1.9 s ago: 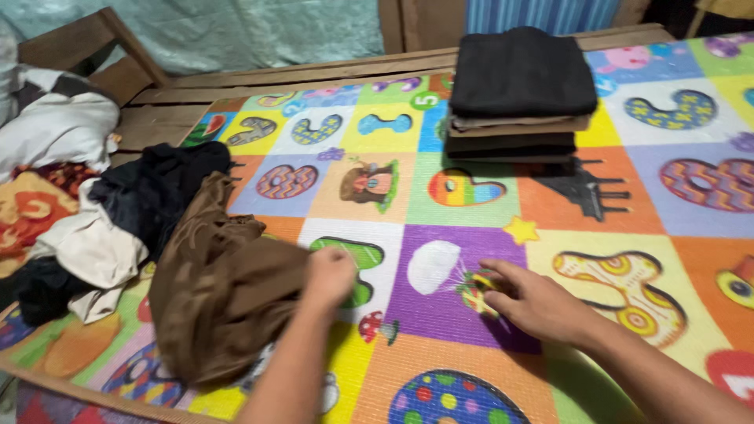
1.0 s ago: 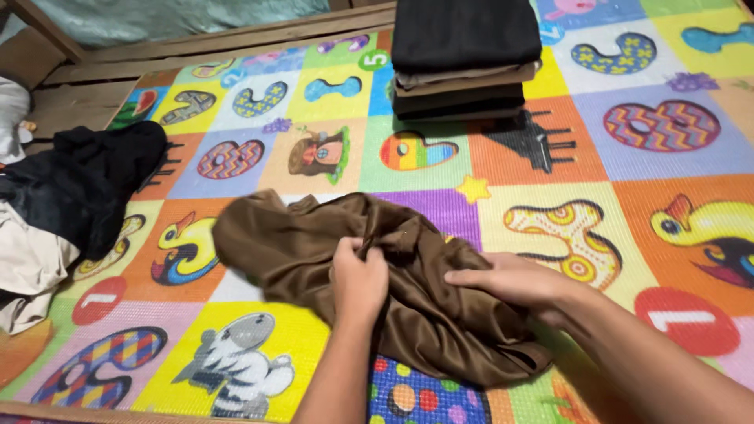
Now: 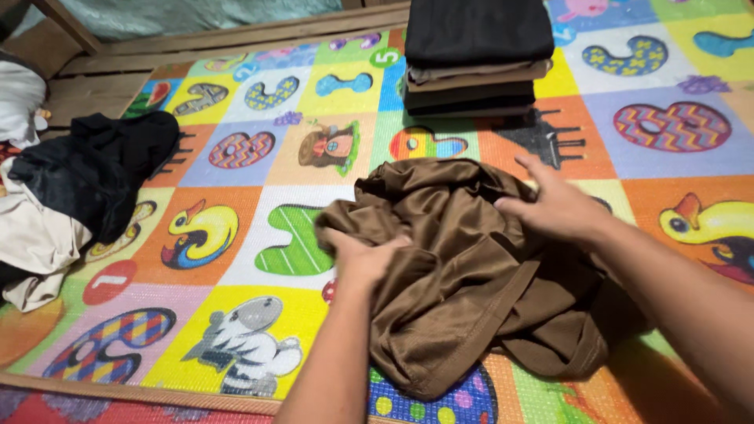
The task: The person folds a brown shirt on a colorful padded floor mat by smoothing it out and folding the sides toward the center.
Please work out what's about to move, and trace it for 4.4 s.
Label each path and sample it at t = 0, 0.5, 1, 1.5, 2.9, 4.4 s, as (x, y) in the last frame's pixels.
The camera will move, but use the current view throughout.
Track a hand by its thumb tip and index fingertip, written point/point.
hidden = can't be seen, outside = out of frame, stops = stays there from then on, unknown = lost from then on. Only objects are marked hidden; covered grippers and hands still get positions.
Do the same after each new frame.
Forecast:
brown shirt: (477, 273) (470, 218) (459, 211) (443, 199) (502, 220) (507, 243)
left hand: (404, 235)/(323, 222) (342, 157)/(319, 147) (454, 233)/(417, 196) (386, 226)/(362, 179) (512, 206)/(514, 198) (476, 262)/(462, 250)
right hand: (497, 204)/(519, 155) (586, 94)/(571, 101) (510, 246)/(523, 196) (548, 225)/(571, 189) (619, 215)/(618, 200) (650, 129)/(605, 153)

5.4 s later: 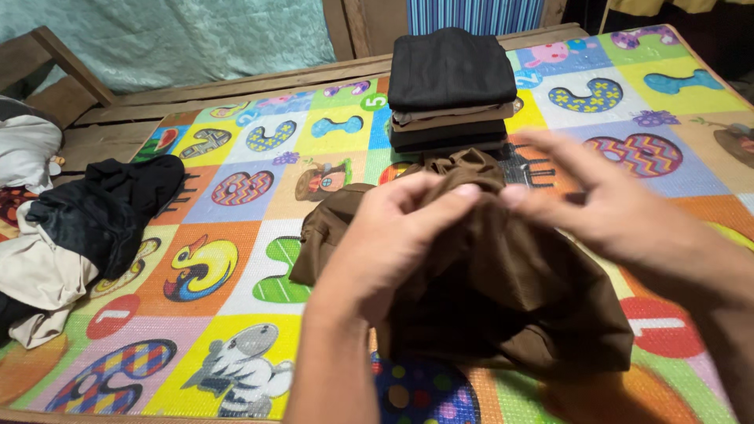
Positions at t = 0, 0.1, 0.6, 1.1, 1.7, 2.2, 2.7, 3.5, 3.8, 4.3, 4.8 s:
brown shirt: (489, 277) (488, 283) (499, 274) (498, 261) (512, 250) (539, 252) (521, 289) (562, 258) (558, 244) (521, 284) (529, 252)
left hand: (472, 190)/(477, 197) (493, 180)/(491, 197) (436, 170)/(470, 195) (438, 185)/(465, 185) (430, 190)/(451, 178) (473, 292)/(450, 259) (485, 183)/(507, 179) (473, 229)/(476, 225) (471, 217)/(480, 203) (472, 175)/(508, 184) (443, 203)/(448, 203)
right hand: (523, 202)/(520, 154) (503, 213)/(495, 199) (505, 215)/(488, 171) (529, 155)/(525, 136) (563, 158)/(572, 139) (635, 96)/(580, 119) (517, 195)/(491, 204) (615, 106)/(559, 135) (614, 102)/(574, 127) (524, 199)/(500, 166) (609, 116)/(575, 145)

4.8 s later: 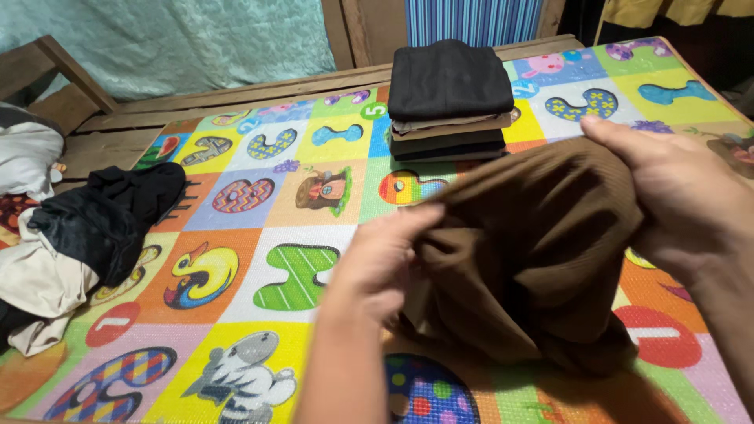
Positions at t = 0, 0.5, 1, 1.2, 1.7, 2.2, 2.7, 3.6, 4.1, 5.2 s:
brown shirt: (524, 253) (507, 304) (505, 269) (507, 291) (515, 235) (492, 286) (500, 270) (523, 302) (515, 277) (522, 277)
left hand: (439, 205)/(444, 206) (483, 178)/(495, 202) (448, 180)/(478, 180) (462, 169)/(489, 192) (397, 187)/(425, 183) (488, 213)/(491, 214) (462, 180)/(487, 186) (513, 183)/(524, 196) (415, 208)/(439, 198) (462, 179)/(512, 180)
right hand: (600, 121)/(568, 149) (504, 196)/(494, 219) (537, 161)/(540, 136) (495, 182)/(477, 212) (600, 154)/(581, 165) (504, 169)/(500, 206) (547, 182)/(525, 151) (525, 243)/(500, 217) (572, 207)/(564, 203) (510, 274)/(518, 278)

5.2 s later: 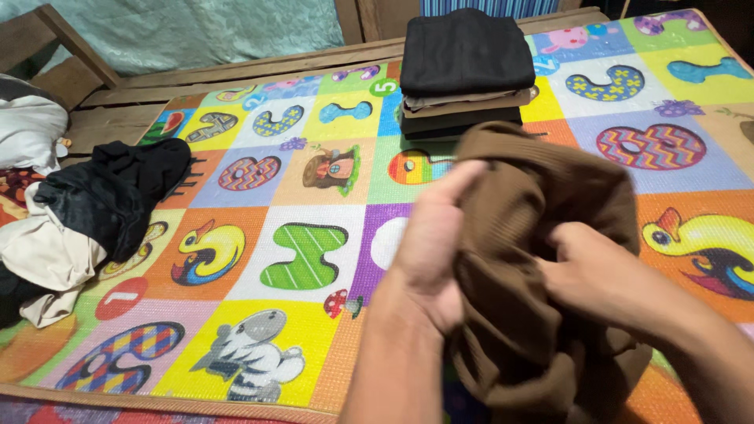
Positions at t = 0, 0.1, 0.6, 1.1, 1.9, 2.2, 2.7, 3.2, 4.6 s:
brown shirt: (536, 265) (547, 271) (563, 283) (574, 280) (574, 281) (566, 282) (569, 265) (540, 280) (514, 293)
left hand: (479, 160)/(533, 162) (506, 161)/(559, 164) (586, 226)/(593, 208) (628, 246)/(637, 215) (604, 244)/(613, 216) (591, 237)/(604, 213) (566, 261)/(538, 221) (507, 214)/(528, 196) (412, 251)/(413, 214)
right hand: (522, 262)/(530, 266) (524, 258)/(528, 244) (578, 219)/(551, 218) (608, 197)/(575, 191) (603, 200)/(571, 194) (606, 192)/(573, 187) (628, 179)/(594, 174) (569, 206)/(524, 204) (570, 164)/(558, 165)

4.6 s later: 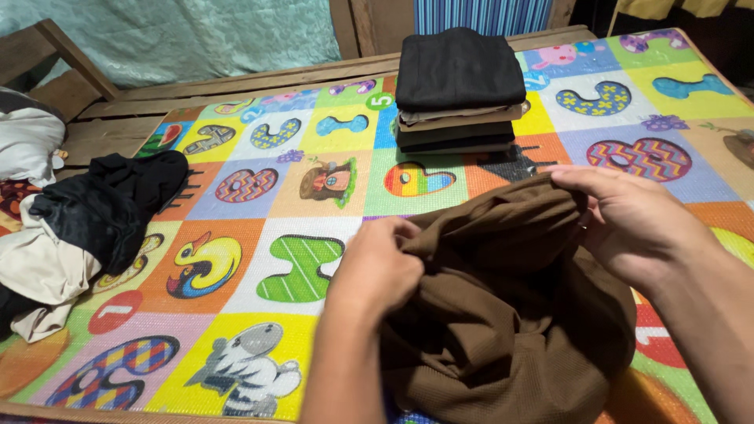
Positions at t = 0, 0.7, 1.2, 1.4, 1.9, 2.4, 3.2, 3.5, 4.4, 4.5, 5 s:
brown shirt: (509, 300) (489, 306) (484, 296) (489, 301) (485, 295) (487, 283) (489, 285) (497, 291) (513, 313) (506, 309) (506, 307)
left hand: (408, 259)/(409, 223) (452, 189)/(471, 210) (439, 144)/(461, 159) (489, 185)/(456, 187) (414, 174)/(439, 175) (381, 161)/(451, 137) (371, 179)/(411, 173) (356, 197)/(379, 187) (513, 181)/(548, 195) (522, 199)/(521, 197) (462, 266)/(449, 276)
right hand: (561, 174)/(550, 174) (501, 197)/(495, 170) (496, 236)/(476, 220) (503, 201)/(493, 219) (521, 212)/(509, 210) (489, 234)/(481, 239) (542, 195)/(509, 196) (610, 182)/(586, 191) (539, 211)/(513, 206) (558, 209)/(537, 211) (623, 190)/(605, 192)

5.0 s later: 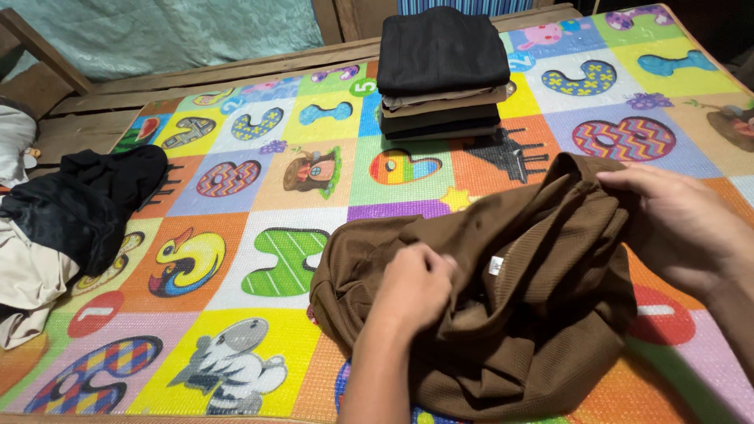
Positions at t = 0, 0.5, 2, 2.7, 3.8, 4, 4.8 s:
brown shirt: (495, 294) (487, 305) (482, 293) (459, 229) (439, 248) (411, 248) (426, 279)
left hand: (450, 255)/(438, 265) (437, 174)/(457, 177) (324, 226)/(327, 246) (383, 204)/(377, 181) (340, 156)/(356, 156) (244, 173)/(280, 164) (414, 225)/(410, 242)
right hand: (610, 173)/(592, 176) (499, 237)/(487, 202) (613, 222)/(586, 240) (488, 178)/(481, 159) (587, 189)/(579, 180) (602, 186)/(609, 178) (497, 259)/(486, 220)

